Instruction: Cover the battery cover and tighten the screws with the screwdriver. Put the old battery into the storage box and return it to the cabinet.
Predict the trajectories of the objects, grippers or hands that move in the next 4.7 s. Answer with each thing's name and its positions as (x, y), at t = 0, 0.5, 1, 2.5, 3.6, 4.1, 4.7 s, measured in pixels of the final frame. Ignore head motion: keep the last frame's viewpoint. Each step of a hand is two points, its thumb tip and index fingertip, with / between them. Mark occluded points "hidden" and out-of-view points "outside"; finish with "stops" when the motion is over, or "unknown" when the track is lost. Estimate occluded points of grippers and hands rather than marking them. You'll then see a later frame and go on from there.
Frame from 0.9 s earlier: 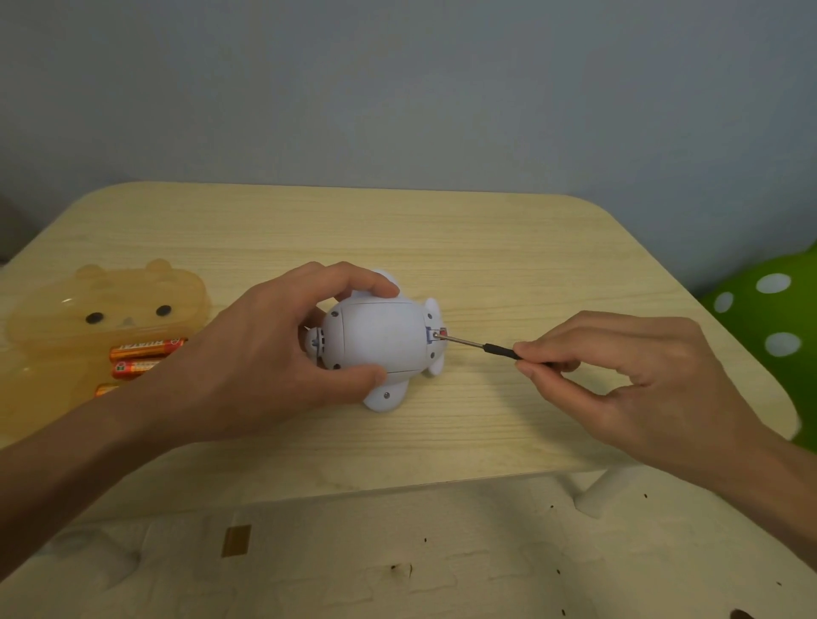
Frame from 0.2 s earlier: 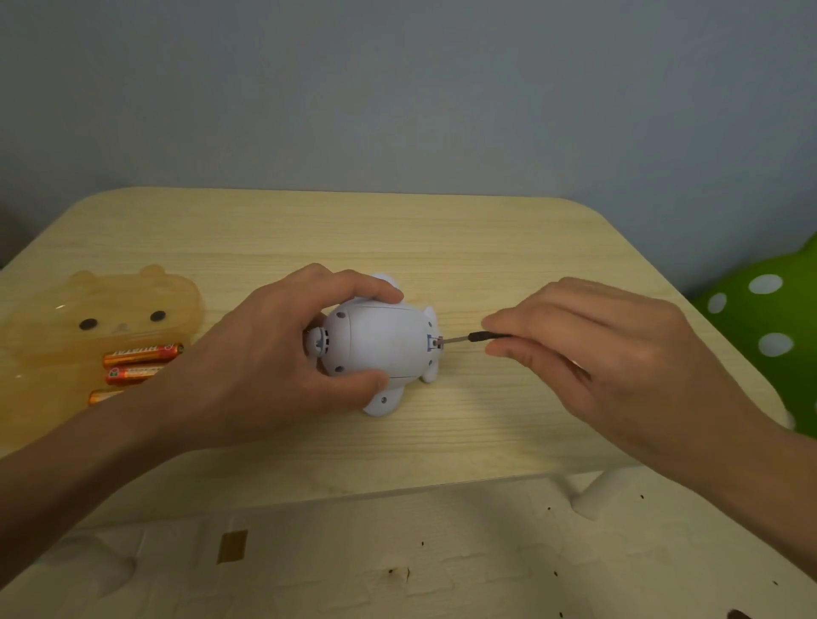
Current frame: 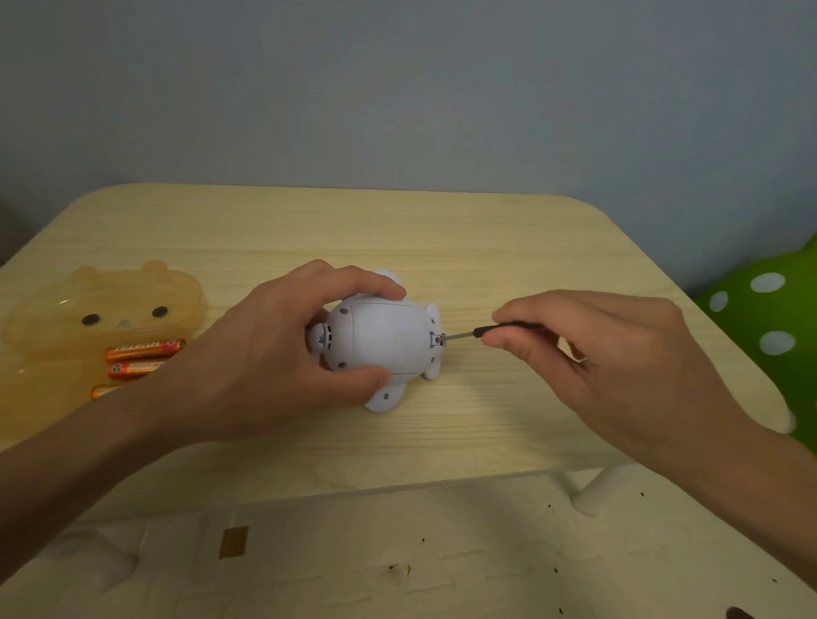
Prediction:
orange bear-face storage box: (93, 352) (93, 352) (93, 352) (93, 352) (206, 318) (230, 315) (258, 311)
white toy airplane: (379, 338) (377, 338) (377, 338) (407, 353) stops
left hand: (380, 379)/(400, 291) (379, 381)/(398, 290) (377, 379)/(400, 289) (183, 277)/(189, 230) (218, 277)/(246, 262) (239, 362)/(269, 282) (266, 352)/(285, 268)
right hand: (497, 327)/(509, 325) (531, 315)/(495, 311) (502, 324)/(535, 346) (504, 310)/(496, 306) (246, 298)/(277, 246) (245, 379)/(277, 285) (443, 307)/(427, 257)

